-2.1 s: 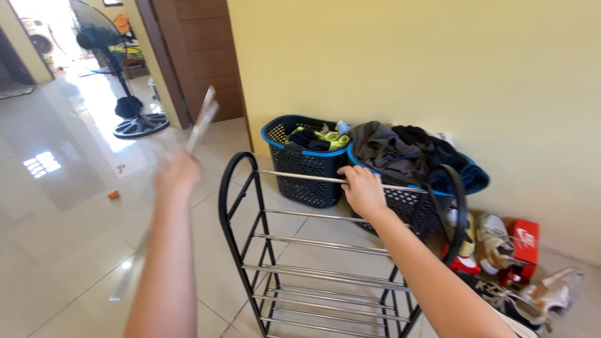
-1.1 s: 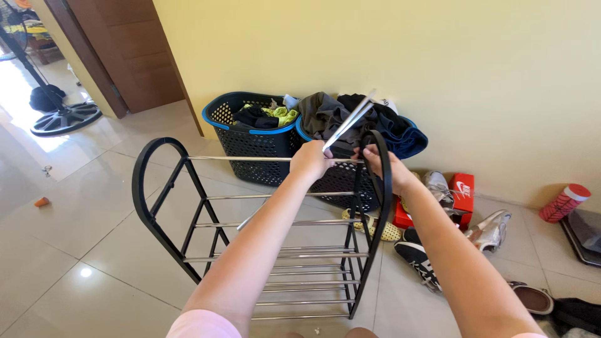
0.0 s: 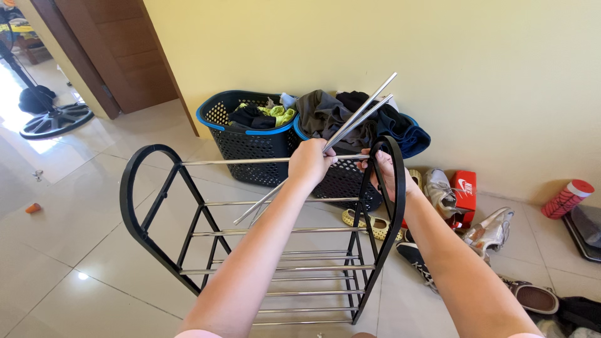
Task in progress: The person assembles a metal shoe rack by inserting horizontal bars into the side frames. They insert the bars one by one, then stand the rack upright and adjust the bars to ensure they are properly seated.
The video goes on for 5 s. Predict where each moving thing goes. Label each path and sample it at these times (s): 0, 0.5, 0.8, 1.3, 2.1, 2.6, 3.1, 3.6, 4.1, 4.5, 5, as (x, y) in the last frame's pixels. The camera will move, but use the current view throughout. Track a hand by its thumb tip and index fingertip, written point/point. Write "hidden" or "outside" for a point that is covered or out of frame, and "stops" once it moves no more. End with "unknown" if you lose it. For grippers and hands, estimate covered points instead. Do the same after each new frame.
chrome metal rod: (276, 160) (276, 158) (275, 157) (273, 160) (273, 160) (259, 162) stops
chrome metal rod: (315, 149) (314, 148) (315, 147) (318, 149) (318, 150) (268, 158) (211, 164) (269, 176) (283, 187) (278, 191) (276, 190)
chrome metal rod: (316, 157) (316, 154) (317, 155) (320, 157) (320, 157) (273, 161) (202, 164) (125, 175) (162, 189) (161, 184) (160, 184)
left hand: (335, 159)/(332, 157) (334, 157)/(330, 156) (334, 157)/(331, 156) (333, 158)/(331, 157) (335, 160)/(330, 158) (277, 139)/(284, 138) (201, 143)/(210, 125) (145, 172)/(145, 169) (177, 178)/(181, 177) stops
right hand: (378, 150)/(363, 151) (378, 151)/(365, 153) (377, 151)/(362, 150) (371, 154)/(374, 157) (358, 159)/(359, 159) (416, 140)/(415, 117) (245, 203)/(244, 200) (277, 179)/(288, 180) (284, 183)/(303, 199) (280, 187)/(301, 204) (277, 188)/(297, 201)

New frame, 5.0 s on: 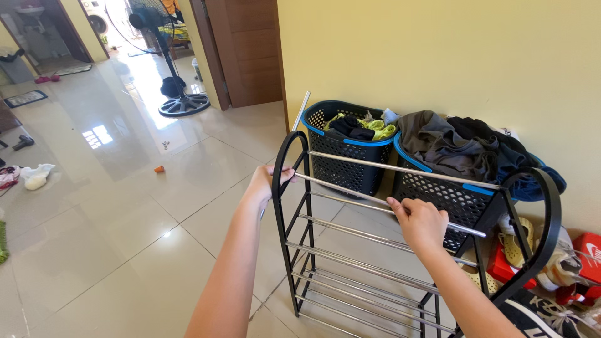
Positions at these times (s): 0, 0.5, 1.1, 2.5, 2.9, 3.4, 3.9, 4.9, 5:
black and chrome shoe rack: (388, 252) (389, 251) (383, 250) (363, 243) (364, 244) (363, 241) stops
chrome metal rod: (385, 203) (394, 195) (402, 194) (374, 194) stops
chrome metal rod: (278, 171) (277, 171) (256, 136) (408, 204) stops
left hand: (293, 172)/(293, 172) (292, 173)/(292, 172) (273, 136)/(262, 138) (436, 210)/(427, 208) (436, 204)/(426, 202) stops
right hand: (389, 201)/(404, 220) (390, 190)/(411, 208) (422, 200)/(418, 188) (488, 211)/(492, 223) (502, 209)/(491, 220) (492, 211)/(497, 219) (503, 207)/(486, 218) (490, 208)/(485, 220) (487, 208)/(484, 222)

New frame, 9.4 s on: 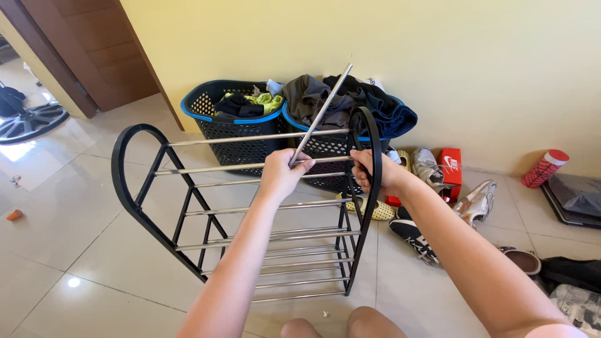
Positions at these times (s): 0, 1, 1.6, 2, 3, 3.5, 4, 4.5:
black and chrome shoe rack: (260, 212) (272, 225) (281, 215) (276, 214) (277, 214) (279, 214) (281, 216) (270, 214)
chrome metal rod: (291, 163) (210, 146) (255, 195) (268, 201) (268, 218) (269, 218) (276, 210) (269, 203)
left hand: (313, 162)/(308, 162) (220, 146)/(240, 146) (161, 195)/(158, 180) (147, 193)/(160, 177) (145, 194)/(162, 181) (154, 192)/(161, 178) (169, 191)/(165, 180) (159, 195)/(114, 197)
right hand: (352, 151)/(362, 167) (258, 202)/(250, 175) (278, 209)/(281, 201) (283, 208)/(276, 194) (291, 226)/(281, 213) (293, 229)/(279, 212) (290, 215)/(280, 203) (282, 207)/(277, 190)

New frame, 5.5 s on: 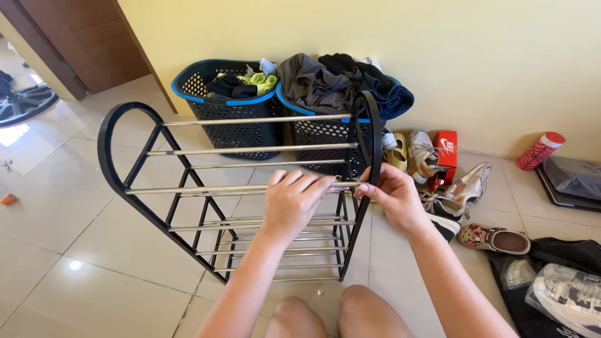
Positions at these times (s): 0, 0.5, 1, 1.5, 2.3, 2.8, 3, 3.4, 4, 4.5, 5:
black and chrome shoe rack: (258, 199) (257, 199) (255, 197) (297, 208) (318, 195) (320, 193) (320, 195) (324, 189) (328, 194) (340, 191) (344, 199)
chrome metal rod: (257, 119) (257, 119) (257, 119) (290, 121) (317, 109) (321, 112) (322, 116) (324, 110) (336, 115) stops
chrome metal rod: (252, 149) (252, 149) (252, 149) (290, 149) (318, 138) (320, 141) (322, 144) (326, 139) (338, 144) (344, 151) (344, 151)
chrome metal rod: (244, 189) (244, 187) (240, 183) (292, 180) (318, 173) (321, 177) (321, 180) (326, 175) (338, 183) (346, 195) (346, 195)
left hand: (331, 189)/(331, 179) (329, 189)/(331, 181) (328, 181)/(325, 159) (175, 123)/(168, 111) (179, 140)/(200, 132) (213, 133)/(217, 120) (206, 132)/(218, 123) (231, 165)/(240, 169) (225, 171)/(243, 170) (252, 201)/(250, 191) (261, 204)/(260, 197)
right hand: (362, 187)/(363, 177) (358, 185)/(355, 179) (351, 181)/(354, 175) (398, 166)/(402, 158) (449, 127)/(428, 130) (424, 128)/(415, 122) (431, 124)/(415, 127) (416, 162)/(404, 166) (444, 179)/(418, 178) (343, 247)/(338, 239) (280, 195)/(272, 185)

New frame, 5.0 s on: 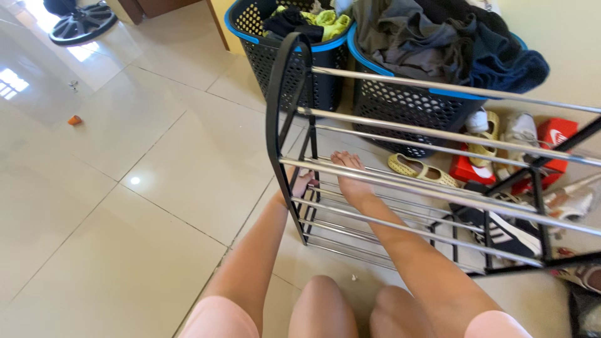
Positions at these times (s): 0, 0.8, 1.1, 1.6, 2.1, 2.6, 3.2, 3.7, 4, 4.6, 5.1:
black and chrome shoe rack: (418, 188) (417, 185) (416, 186) (418, 188) (412, 188) (402, 173) (403, 174) (400, 174) (398, 172) (402, 152) (405, 137)
chrome metal rod: (451, 88) (451, 88) (451, 88) (451, 88) (451, 88) (432, 68) (426, 64) (425, 63) (423, 64) (437, 40) hidden
chrome metal rod: (449, 135) (449, 135) (449, 135) (449, 135) (449, 135) (430, 113) (428, 111) (428, 110) (422, 108) (433, 84) hidden
chrome metal rod: (441, 192) (441, 192) (441, 192) (441, 192) (441, 192) (431, 170) (435, 172) (432, 170) (421, 163) (428, 141) hidden
left hand: (313, 172)/(312, 163) (316, 171)/(316, 165) (315, 172)/(316, 167) (317, 172)/(318, 165) (309, 171)/(309, 164) (308, 167)/(305, 154) (303, 166)/(303, 158) (308, 161)/(304, 149) (302, 156)/(302, 152) (298, 187)/(303, 188) (299, 183)/(302, 186)
right hand: (340, 169)/(333, 156) (326, 160)/(324, 159) (324, 162)/(322, 161) (326, 160)/(325, 157) (386, 215)/(381, 203) (496, 265)/(487, 266) (498, 166)/(482, 155) (502, 170)/(481, 160) (504, 180)/(484, 168) (474, 207)/(454, 211) (482, 209)/(482, 215)

